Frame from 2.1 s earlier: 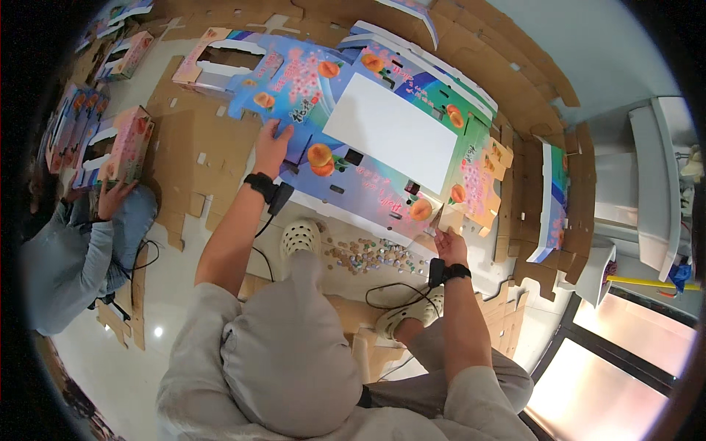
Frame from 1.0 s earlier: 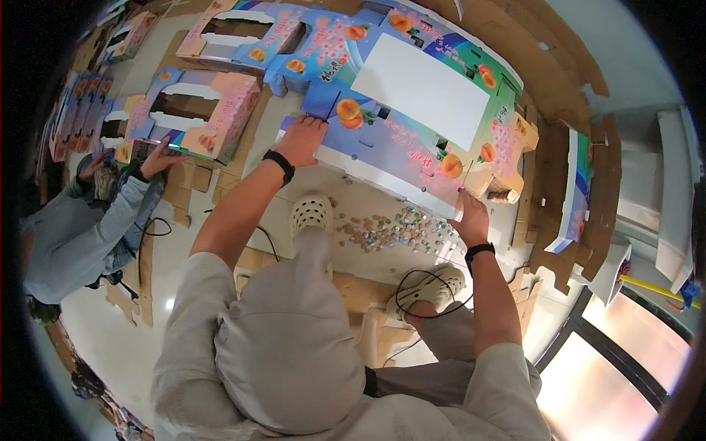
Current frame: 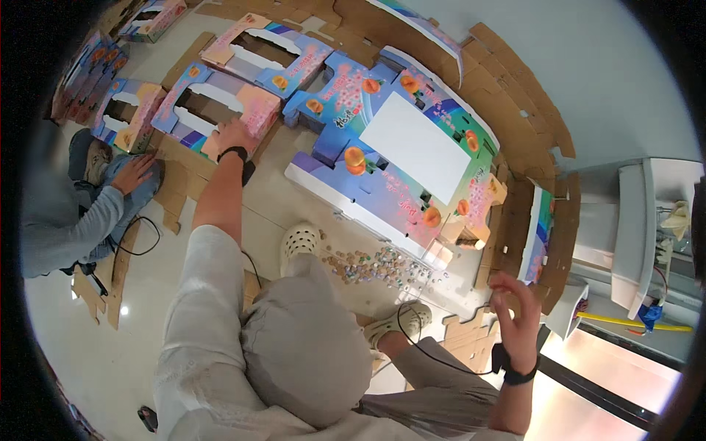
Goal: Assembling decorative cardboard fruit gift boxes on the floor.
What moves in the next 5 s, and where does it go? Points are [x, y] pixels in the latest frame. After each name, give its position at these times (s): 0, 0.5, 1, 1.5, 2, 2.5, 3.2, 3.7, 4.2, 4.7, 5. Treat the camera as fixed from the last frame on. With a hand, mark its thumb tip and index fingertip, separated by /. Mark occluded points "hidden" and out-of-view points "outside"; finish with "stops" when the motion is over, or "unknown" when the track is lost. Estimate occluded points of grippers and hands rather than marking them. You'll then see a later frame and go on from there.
peach-print cardboard gift box: [215, 112] [195, 128] outside [567, 407] [603, 385] [585, 381] [573, 422] [574, 411] [563, 384] [550, 400] [534, 385]
left hand: [254, 139]/[240, 127] [248, 201]/[231, 139] [410, 361]/[472, 371] [498, 358]/[510, 340] [539, 232]/[530, 189] [440, 228]/[481, 182] [458, 261]/[616, 202] [474, 290]/[618, 262] [528, 279]/[599, 286] [501, 312]/[505, 278] [518, 292]/[516, 270]
right hand: [494, 299]/[497, 284] [504, 289]/[501, 272] [578, 324]/[579, 282] [562, 325]/[570, 299] [569, 347]/[594, 317] [560, 360]/[600, 331] [528, 367]/[583, 312] [520, 354]/[579, 309] [499, 317]/[565, 293] [516, 344]/[561, 296] [533, 312]/[540, 274]

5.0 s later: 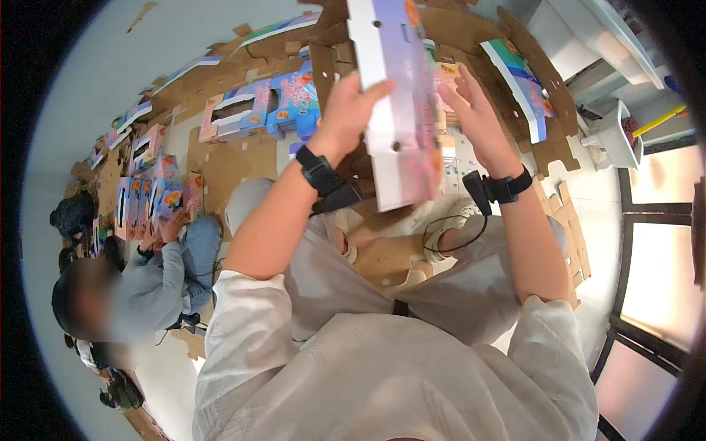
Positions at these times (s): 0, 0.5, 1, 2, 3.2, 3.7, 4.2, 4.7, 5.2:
peach-print cardboard gift box: [381, 99] [382, 73] [357, 97] [339, 87] [483, 33] [509, 40] [430, 51] [434, 70] [396, 80]
left hand: [393, 86]/[395, 80] [238, 99]/[242, 87] [232, 107]/[230, 90] [202, 171]/[204, 130] [289, 94]/[268, 80] [254, 85]/[222, 77] [262, 83]/[260, 58] [327, 99]/[337, 105] [330, 138]/[316, 115]
right hand: [442, 91]/[460, 75] [495, 87]/[475, 91] [475, 102]/[450, 101] [456, 73]/[447, 65] [570, 82]/[561, 84] [586, 83]/[575, 83] [514, 61]/[532, 57] [480, 72]/[498, 58] [493, 63]/[509, 47]

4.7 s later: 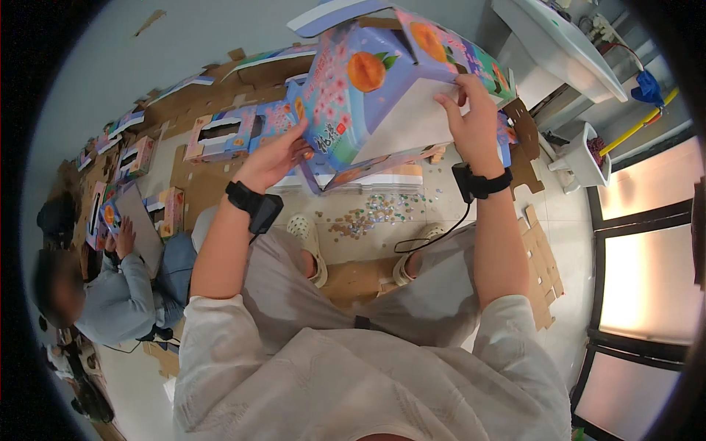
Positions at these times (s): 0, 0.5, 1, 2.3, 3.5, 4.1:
peach-print cardboard gift box: [397, 99] [364, 107] [374, 115] [342, 114] [336, 121] [340, 153]
left hand: [306, 123]/[314, 129] [306, 154]/[296, 134] [328, 202]/[326, 138] [248, 117]/[248, 113] [280, 138]/[285, 144] [291, 177]/[285, 183]
right hand: [435, 99]/[451, 86] [449, 91]/[464, 76] [456, 86]/[463, 73] [433, 142]/[419, 163] [401, 150]/[405, 161] [396, 183]/[393, 191]

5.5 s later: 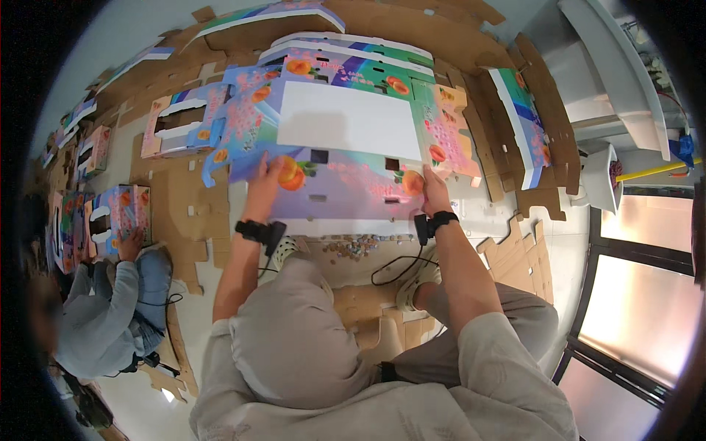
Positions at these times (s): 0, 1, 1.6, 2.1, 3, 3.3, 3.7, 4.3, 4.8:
peach-print cardboard gift box: [347, 130] [345, 124] [348, 122] [345, 116] [345, 115] [348, 116] [349, 115] [346, 120] [345, 120]
left hand: [279, 158]/[264, 154] [280, 153]/[269, 149] [290, 153]/[273, 149] [281, 143]/[263, 143] [274, 203]/[272, 166] [277, 202]/[275, 169] [273, 200]/[274, 171] [277, 201]/[279, 174] [272, 195]/[279, 176]
right hand: [426, 166]/[416, 170] [403, 162]/[405, 168] [412, 162]/[415, 172] [400, 155]/[408, 164] [404, 203]/[412, 169] [413, 207]/[415, 177] [411, 206]/[413, 180] [417, 204]/[416, 181] [422, 201]/[418, 179]

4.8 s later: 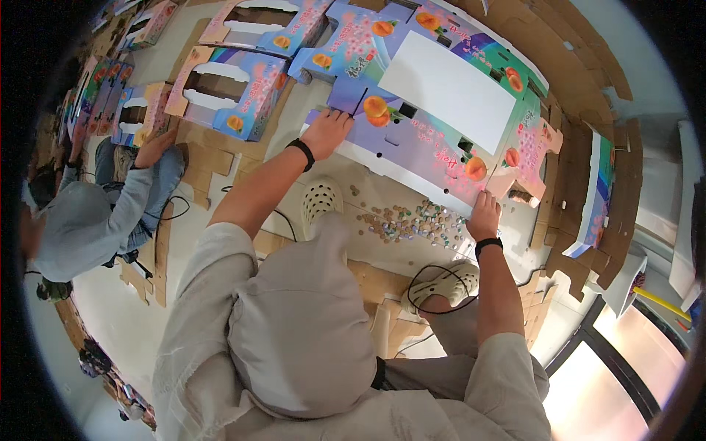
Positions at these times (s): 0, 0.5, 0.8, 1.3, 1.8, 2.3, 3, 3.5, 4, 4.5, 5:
peach-print cardboard gift box: [226, 93] [226, 93] [226, 93] [226, 93] [221, 89] [186, 85] hidden [622, 432] [633, 382] [578, 434] [611, 382]
left hand: [329, 137]/[346, 121] [323, 144]/[337, 112] [327, 144]/[306, 114] [330, 129]/[323, 122] [270, 109]/[250, 94] [197, 122]/[191, 74] [517, 427]/[572, 428] [544, 349]/[560, 344] [492, 258]/[593, 167] [482, 225]/[690, 220] [514, 260]/[576, 173]
right hand: [472, 215]/[480, 193] [469, 226]/[481, 194] [482, 223]/[497, 213] [477, 210]/[474, 214] [537, 235]/[543, 221] [493, 313]/[506, 275] [637, 392]/[665, 319] [645, 359]/[658, 316] [628, 347]/[647, 311] [569, 351]/[626, 284] [579, 311]/[642, 293]

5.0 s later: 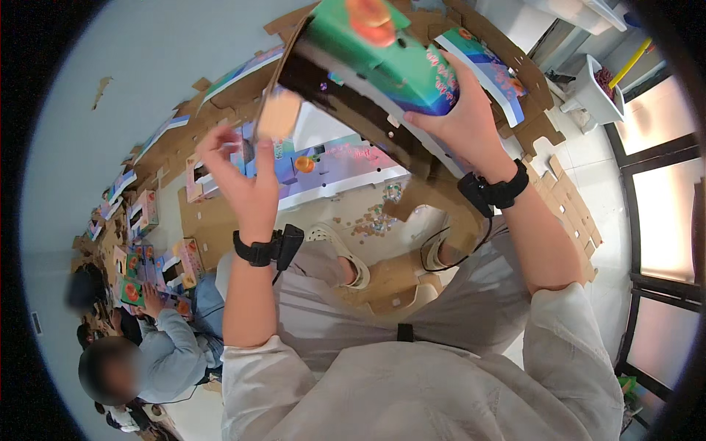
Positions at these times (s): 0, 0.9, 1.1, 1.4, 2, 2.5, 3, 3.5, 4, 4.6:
peach-print cardboard gift box: [370, 99] [368, 119] [363, 121] [368, 103] [320, 104] [358, 136] [347, 58] [466, 31] [450, 109] [354, 121]
left hand: [279, 142]/[242, 121] [307, 152]/[304, 134] [254, 140]/[252, 126] [214, 138]/[203, 131] [349, 224]/[347, 217] [396, 248]/[394, 246] [362, 232]/[364, 225] [362, 171]/[353, 112] [317, 146]/[322, 135] [288, 144]/[274, 145]
right hand: [412, 117]/[442, 55] [431, 118]/[459, 70] [477, 107]/[469, 87] [517, 75]/[514, 67] [393, 140]/[374, 120] [390, 195]/[373, 186] [405, 79]/[404, 68] [593, 50]/[568, 31] [570, 63]/[551, 49] [541, 57]/[530, 49]

